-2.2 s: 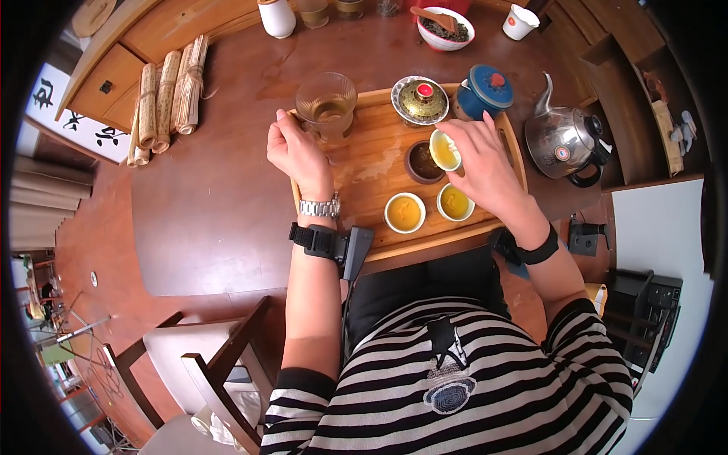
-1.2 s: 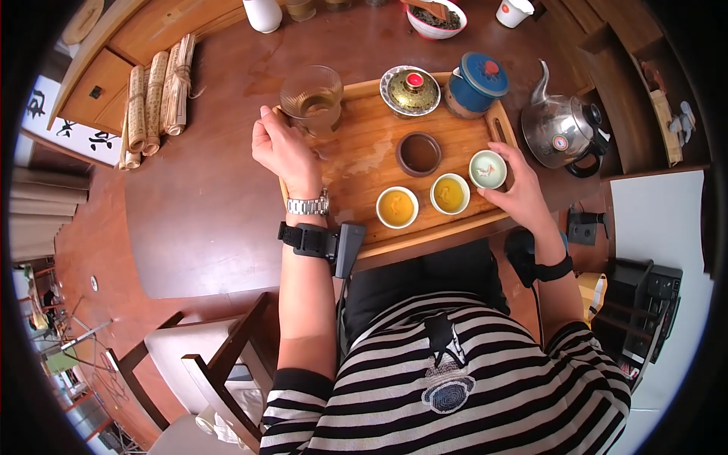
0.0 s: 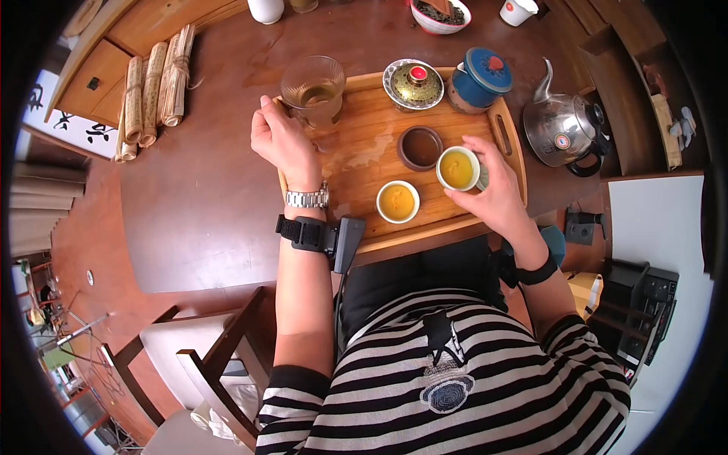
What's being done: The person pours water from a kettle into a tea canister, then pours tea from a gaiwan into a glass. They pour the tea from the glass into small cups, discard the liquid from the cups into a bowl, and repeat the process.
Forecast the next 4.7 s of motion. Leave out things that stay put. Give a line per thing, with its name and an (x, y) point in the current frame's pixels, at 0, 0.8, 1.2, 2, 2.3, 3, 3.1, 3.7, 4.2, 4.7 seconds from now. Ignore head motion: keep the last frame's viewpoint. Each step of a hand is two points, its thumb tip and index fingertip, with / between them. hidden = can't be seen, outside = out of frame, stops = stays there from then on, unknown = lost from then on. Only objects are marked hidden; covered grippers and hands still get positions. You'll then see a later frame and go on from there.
pale green teacup: (457, 168) (449, 126) (458, 169) (444, 191) stops
brown clay bowl: (420, 148) (420, 148) (420, 148) (420, 148) (420, 148) (420, 148) (420, 148) (420, 148) (420, 148) (436, 138)
blue lid with red knob: (489, 68) (489, 68) (489, 68) (489, 68) (485, 66) (470, 131) (468, 132) (465, 148) (472, 145) (472, 145)
left hand: (263, 95)/(278, 124) (261, 97)/(282, 118) (261, 95)/(282, 117) (260, 100)/(286, 118) (261, 99)/(285, 119) (259, 99)/(286, 117) (260, 99)/(286, 116) (260, 98)/(287, 113) (260, 98)/(287, 113) (261, 98)/(289, 108)
right hand: (451, 190)/(465, 139) (446, 154)/(413, 126) (457, 188)/(456, 138) (493, 85)/(505, 67) (487, 60)/(497, 56) (471, 136)/(475, 121) (468, 137)/(472, 123) (468, 153)/(472, 141) (417, 173)/(423, 116) (433, 165)/(438, 109)

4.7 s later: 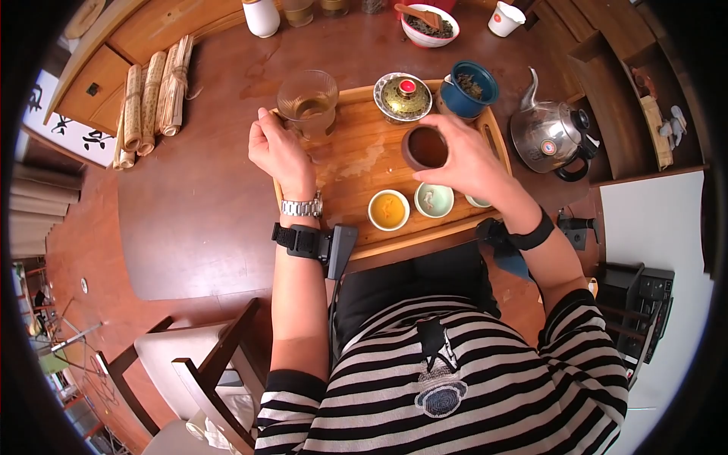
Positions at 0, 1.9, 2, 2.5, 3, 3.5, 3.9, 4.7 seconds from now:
pale green teacup: (388, 210) (388, 210) (388, 210) (388, 210) (388, 210) (444, 137) (498, 74) (497, 82)
brown clay bowl: (424, 148) (437, 140) (421, 148) (406, 158) stops
left hand: (258, 110)/(285, 120) (260, 110)/(285, 121) (259, 108)/(280, 126) (260, 108)/(275, 132) (261, 107)/(275, 131) (259, 110)/(285, 120) (260, 107)/(276, 130) (259, 108)/(276, 132)
right hand: (423, 174)/(426, 120) (435, 162)/(435, 107) (421, 171)/(421, 119) (403, 181)/(407, 132) (398, 231)/(376, 188) (442, 164)/(437, 111) (490, 87)/(500, 53) (488, 98)/(493, 52)

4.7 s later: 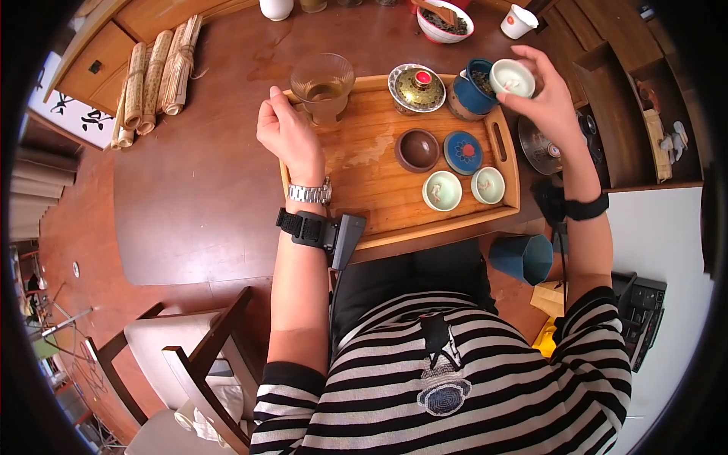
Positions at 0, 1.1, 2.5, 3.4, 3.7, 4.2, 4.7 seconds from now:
pale green teacup: (512, 81) (385, 204) stops
blue lid with red knob: (463, 152) (461, 149) (488, 77) (482, 76) (482, 76) (482, 76) (490, 79)
left hand: (272, 88)/(288, 113) (273, 89)/(299, 101) (273, 87)/(293, 107) (271, 89)/(296, 103) (267, 95)/(275, 121) stops
right hand: (503, 96)/(510, 52) (453, 151)/(460, 133) (492, 70)/(495, 66) (487, 72)/(490, 67) (487, 72)/(489, 66) (488, 72)/(489, 65) (511, 97)/(510, 78)

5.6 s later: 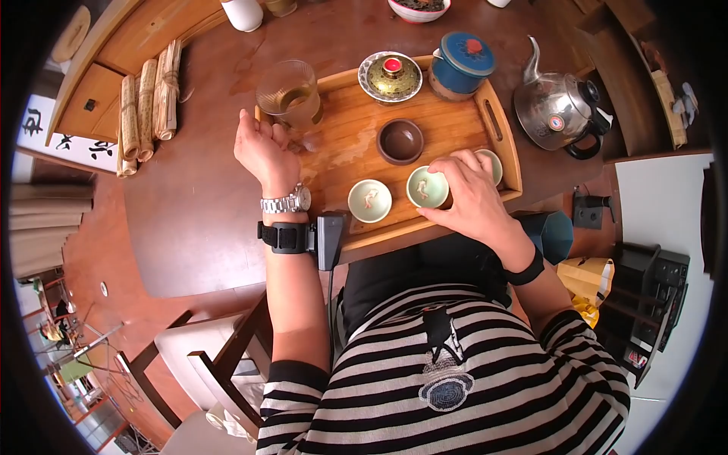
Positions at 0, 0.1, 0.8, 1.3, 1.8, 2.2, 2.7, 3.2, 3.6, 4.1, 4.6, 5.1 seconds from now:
blue lid with red knob: (468, 52) (468, 52) (468, 52) (468, 52) (474, 53) (464, 34) (444, 28) (442, 35) (448, 32) (475, 51) (473, 57) (467, 56)
steel gooseneck kettle: (556, 110) (556, 110) (556, 110) (556, 111) (565, 114) (591, 103) (600, 58) (581, 47) (593, 71) (571, 125) (559, 125) (556, 125)
left hand: (242, 111)/(254, 131) (244, 112)/(253, 135) (247, 99)/(262, 127) (448, 88)/(443, 61) (478, 56)/(472, 42) (468, 27)/(458, 23) (443, 20)/(440, 23) (441, 25)/(438, 27) (450, 23)/(443, 24) (478, 49)/(472, 36) (475, 54)/(469, 42) (467, 49)/(457, 33)
right hand: (427, 207)/(434, 169) (426, 209)/(433, 171) (602, 139)/(608, 135) (593, 123)/(588, 121) (605, 113)/(595, 110) (625, 86)/(618, 93) (596, 13)/(608, 14) (566, 6)/outside (614, 29)/(617, 43) (631, 136)/(617, 138) (621, 140)/(603, 140) (613, 137)/(600, 139)

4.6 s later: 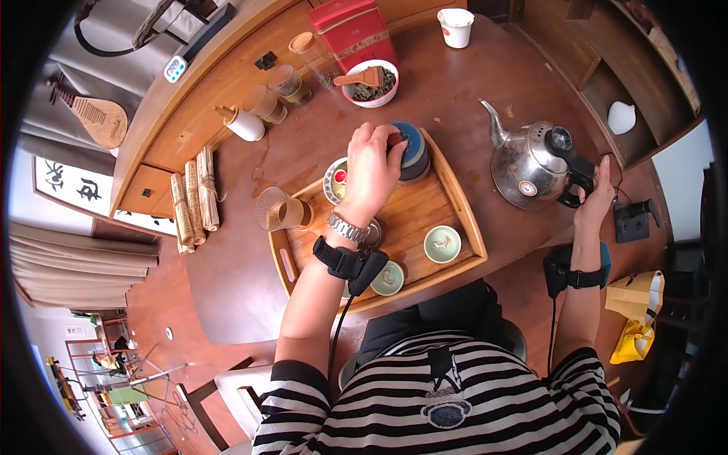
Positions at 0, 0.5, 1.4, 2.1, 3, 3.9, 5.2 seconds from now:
blue ceramic teapot: (412, 157) (412, 157) (412, 157) (407, 153) (367, 168) (344, 175) (348, 174)
blue lid with red knob: (406, 142) (401, 143) (401, 143) (406, 139) (352, 160) (333, 177) (337, 177)
steel gooseneck kettle: (532, 166) (532, 166) (547, 153) stops
gold patterned gaiwan lid: (340, 181) (339, 179) (336, 177) (278, 211) (242, 230) (235, 229) (240, 220)
left hand: (400, 144)/(393, 134) (388, 144)/(377, 131) (339, 174)/(330, 165) (278, 207)/(282, 188) (241, 219)/(242, 203) (234, 217)/(234, 203) (239, 212)/(240, 193)
right hand: (606, 157)/(586, 166) (596, 158)/(583, 166) (405, 175)/(393, 128) (406, 174)/(400, 128) (369, 188)/(335, 157) (354, 188)/(312, 178) (356, 186)/(316, 178)

